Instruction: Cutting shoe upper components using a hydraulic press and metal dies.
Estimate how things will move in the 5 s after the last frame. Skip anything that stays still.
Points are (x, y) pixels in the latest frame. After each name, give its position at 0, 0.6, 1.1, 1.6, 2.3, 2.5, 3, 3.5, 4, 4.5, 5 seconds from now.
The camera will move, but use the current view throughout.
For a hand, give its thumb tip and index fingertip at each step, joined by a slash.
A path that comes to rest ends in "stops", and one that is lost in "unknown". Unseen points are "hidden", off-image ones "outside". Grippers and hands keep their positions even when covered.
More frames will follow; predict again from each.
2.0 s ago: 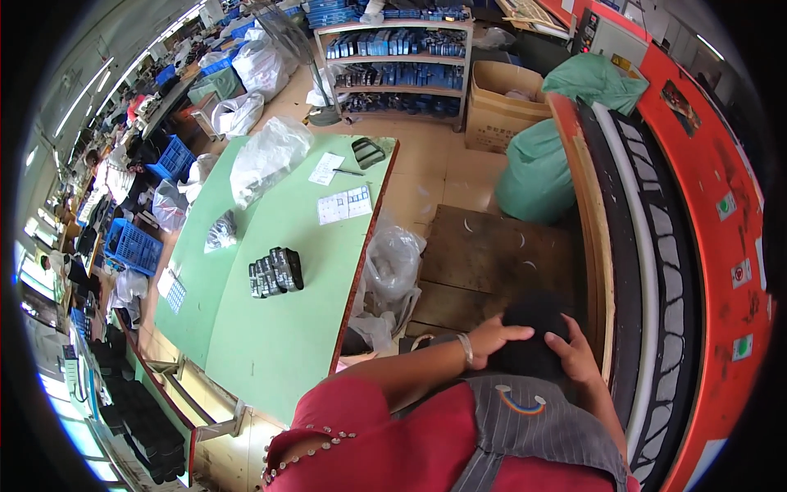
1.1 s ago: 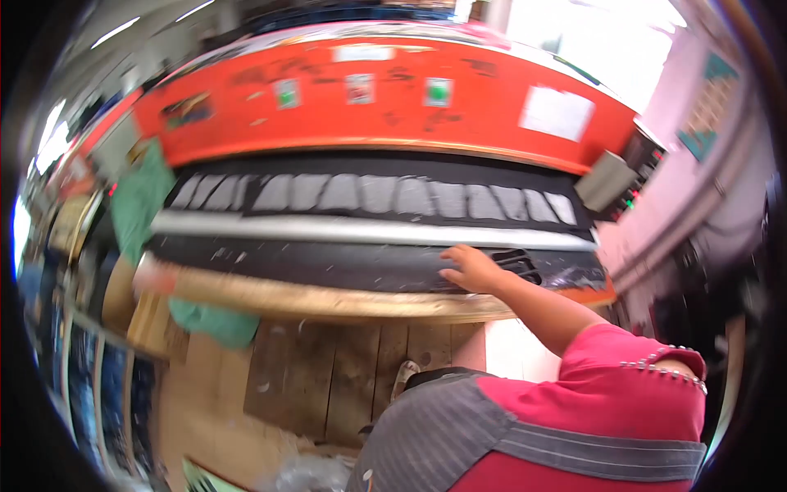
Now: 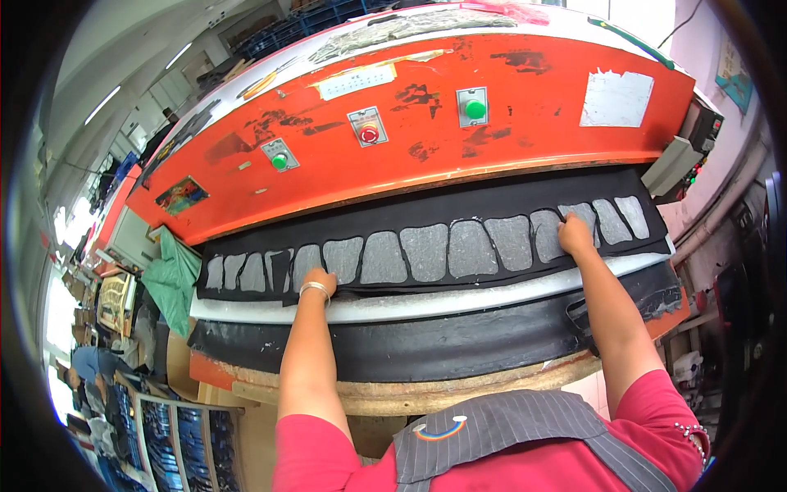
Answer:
long black layered fabric sheet: (424, 228) (425, 254) (443, 271) (476, 269) (511, 237) (512, 234) (512, 234) (450, 261) (421, 267) (369, 271) (315, 270)
metal cutting die: (580, 320) (580, 320) (580, 320) (580, 320) (580, 320) (580, 320) (615, 260) (518, 224) stops
left hand: (334, 274)/(322, 277) (329, 317)/(324, 323) (333, 349)/(326, 357) (317, 349)/(311, 354) (394, 278)/(384, 255) (393, 277)/(384, 256) (374, 287)/(370, 275) (315, 286)/(311, 281) (304, 295)/(303, 294) (258, 310)/(257, 311) (246, 312)/(241, 313)
right hand: (559, 224)/(566, 222) (588, 261)/(587, 260) (596, 285)/(596, 280) (578, 300)/(580, 290) (587, 325)/(596, 314) (576, 336)/(588, 321) (630, 281)/(643, 270) (596, 232)/(609, 237) (602, 242)/(608, 247) (501, 245)/(515, 238) (323, 307)/(320, 294)

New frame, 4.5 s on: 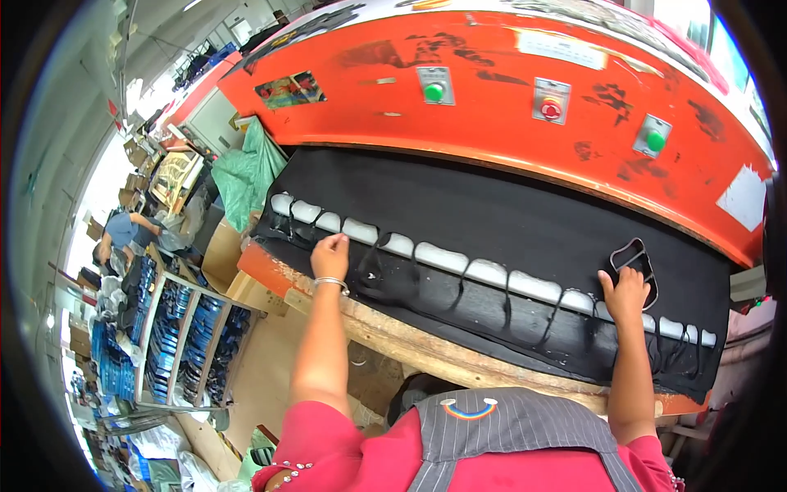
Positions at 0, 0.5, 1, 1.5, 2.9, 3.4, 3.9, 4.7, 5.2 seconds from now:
long black layered fabric sheet: (486, 246) (431, 222) (389, 212) (411, 213) (384, 196) (419, 198) (421, 192) (391, 188) (398, 211)
left hand: (343, 237)/(340, 237) (323, 232)/(317, 230) (278, 207)/(277, 210) (337, 221)/(339, 218) (285, 149)/(292, 150) (337, 173)/(344, 169) (363, 158)/(369, 149) (304, 166)/(311, 169) (294, 177)/(285, 172)
right hand: (608, 276)/(621, 276) (418, 261)/(421, 247) (364, 325)/(368, 325) (399, 228)/(399, 227) (379, 162)/(376, 162) (370, 147)/(375, 148) (358, 155)/(346, 158) (355, 177)/(344, 180) (358, 239)/(376, 238)

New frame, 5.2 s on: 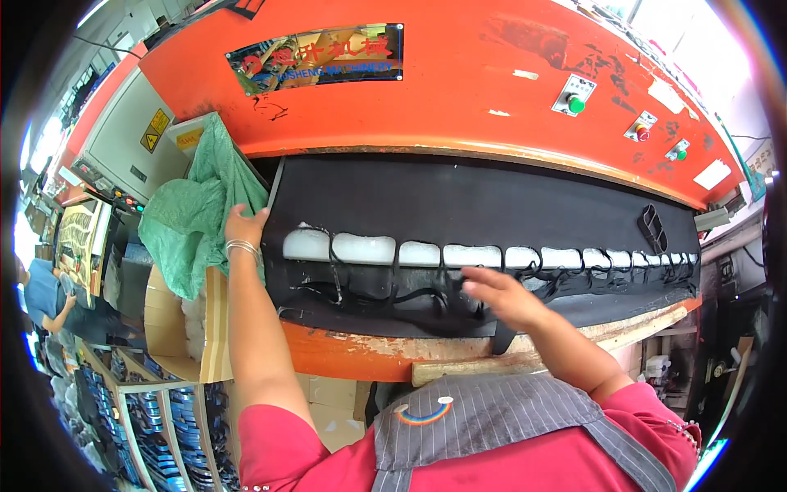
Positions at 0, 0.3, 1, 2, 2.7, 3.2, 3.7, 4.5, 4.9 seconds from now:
long black layered fabric sheet: (492, 234) (488, 232) (476, 229) (471, 226) (557, 232) (513, 238) (444, 186) stops
metal cutting die: (653, 229) (653, 229) (652, 224) (530, 191) (493, 188) (493, 188) (375, 198) (313, 193) (317, 168)
left hand: (269, 211)/(246, 205) (292, 193)/(267, 192) (276, 174)/(274, 179) (276, 217)/(257, 217) (284, 188)/(259, 195) (292, 211)/(267, 219) (307, 250)/(287, 238) (303, 235)/(289, 224) (427, 181)/(419, 169)
right hand: (468, 284)/(465, 272) (522, 235)/(529, 206) (641, 225)/(655, 222) (527, 225)/(544, 207) (619, 240)/(633, 253) (611, 239)/(631, 229) (391, 239)/(409, 216) (325, 232)/(334, 198) (560, 159)/(576, 128)

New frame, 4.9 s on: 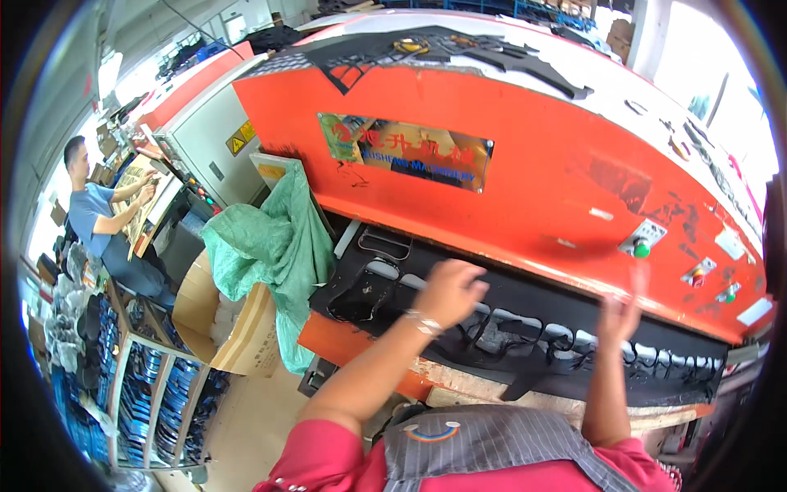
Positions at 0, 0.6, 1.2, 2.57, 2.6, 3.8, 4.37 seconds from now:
metal cutting die: (385, 244) hidden hidden (367, 283) (369, 282) hidden hidden
left hand: (482, 287)/(478, 272) (641, 281)/(630, 286) (494, 360)/(481, 363) (365, 315)/(360, 312) (365, 317)/(360, 313) (406, 300)/(391, 282) (640, 351)/(644, 322)
right hand: (613, 294)/(636, 266) (743, 275)/(739, 290) (533, 247)/(533, 232) (378, 325)/(383, 323) (375, 325)/(380, 322) (614, 462)/(613, 453) outside

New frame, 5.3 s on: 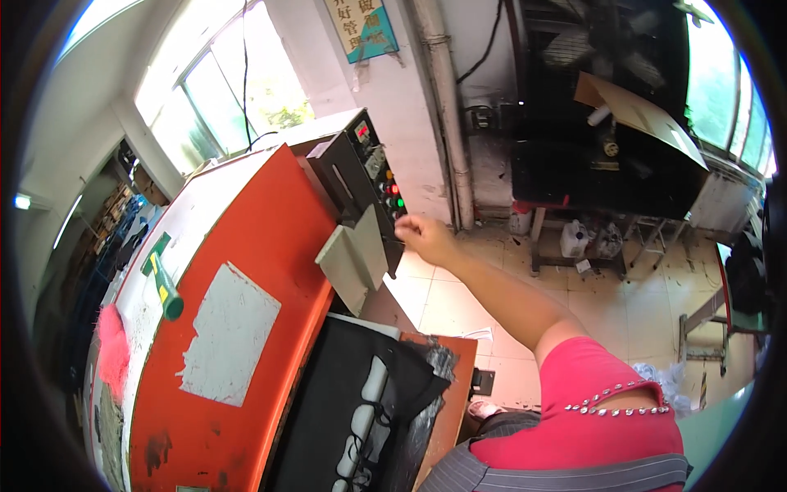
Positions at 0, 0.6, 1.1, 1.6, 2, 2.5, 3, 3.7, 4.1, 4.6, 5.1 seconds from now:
green and yellow hammer: (161, 277) (161, 277) (161, 277) (161, 277) (168, 271) outside hidden hidden hidden hidden hidden
right hand: (398, 232)/(396, 228) (373, 175)/(375, 164) (378, 175)/(378, 164) (336, 187)/(326, 184) (175, 253)/(166, 275) outside unknown

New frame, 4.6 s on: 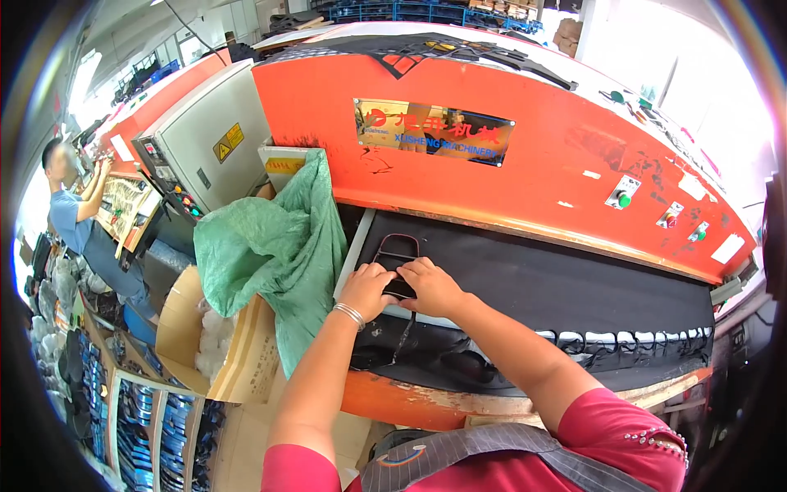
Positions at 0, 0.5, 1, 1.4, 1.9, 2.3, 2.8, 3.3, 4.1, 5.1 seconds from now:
metal cutting die: (396, 262) (395, 266) (397, 266) (395, 263) (377, 264) (386, 262) (412, 273) (455, 255) (518, 264) (499, 273)
stack of black cut fabric pieces: hidden hidden hidden hidden hidden hidden hidden (395, 253) (313, 262) (446, 359)
left hand: (394, 301)/(393, 276) (392, 308)/(393, 285) (394, 310)/(391, 284) (392, 308)/(390, 282) (380, 307)/(352, 269) (346, 281)/(332, 264) (378, 251)/(369, 243) (394, 268)/(378, 258) (313, 269)/(313, 256) (435, 345)/(442, 332)
right hand: (403, 303)/(399, 268) (410, 313)/(405, 288) (408, 314)/(409, 293) (405, 310)/(413, 297) (369, 288)/(378, 239) (362, 272)/(393, 243) (400, 245)/(402, 247) (443, 254)/(445, 251) (499, 292)/(500, 287) (478, 319)/(491, 306)

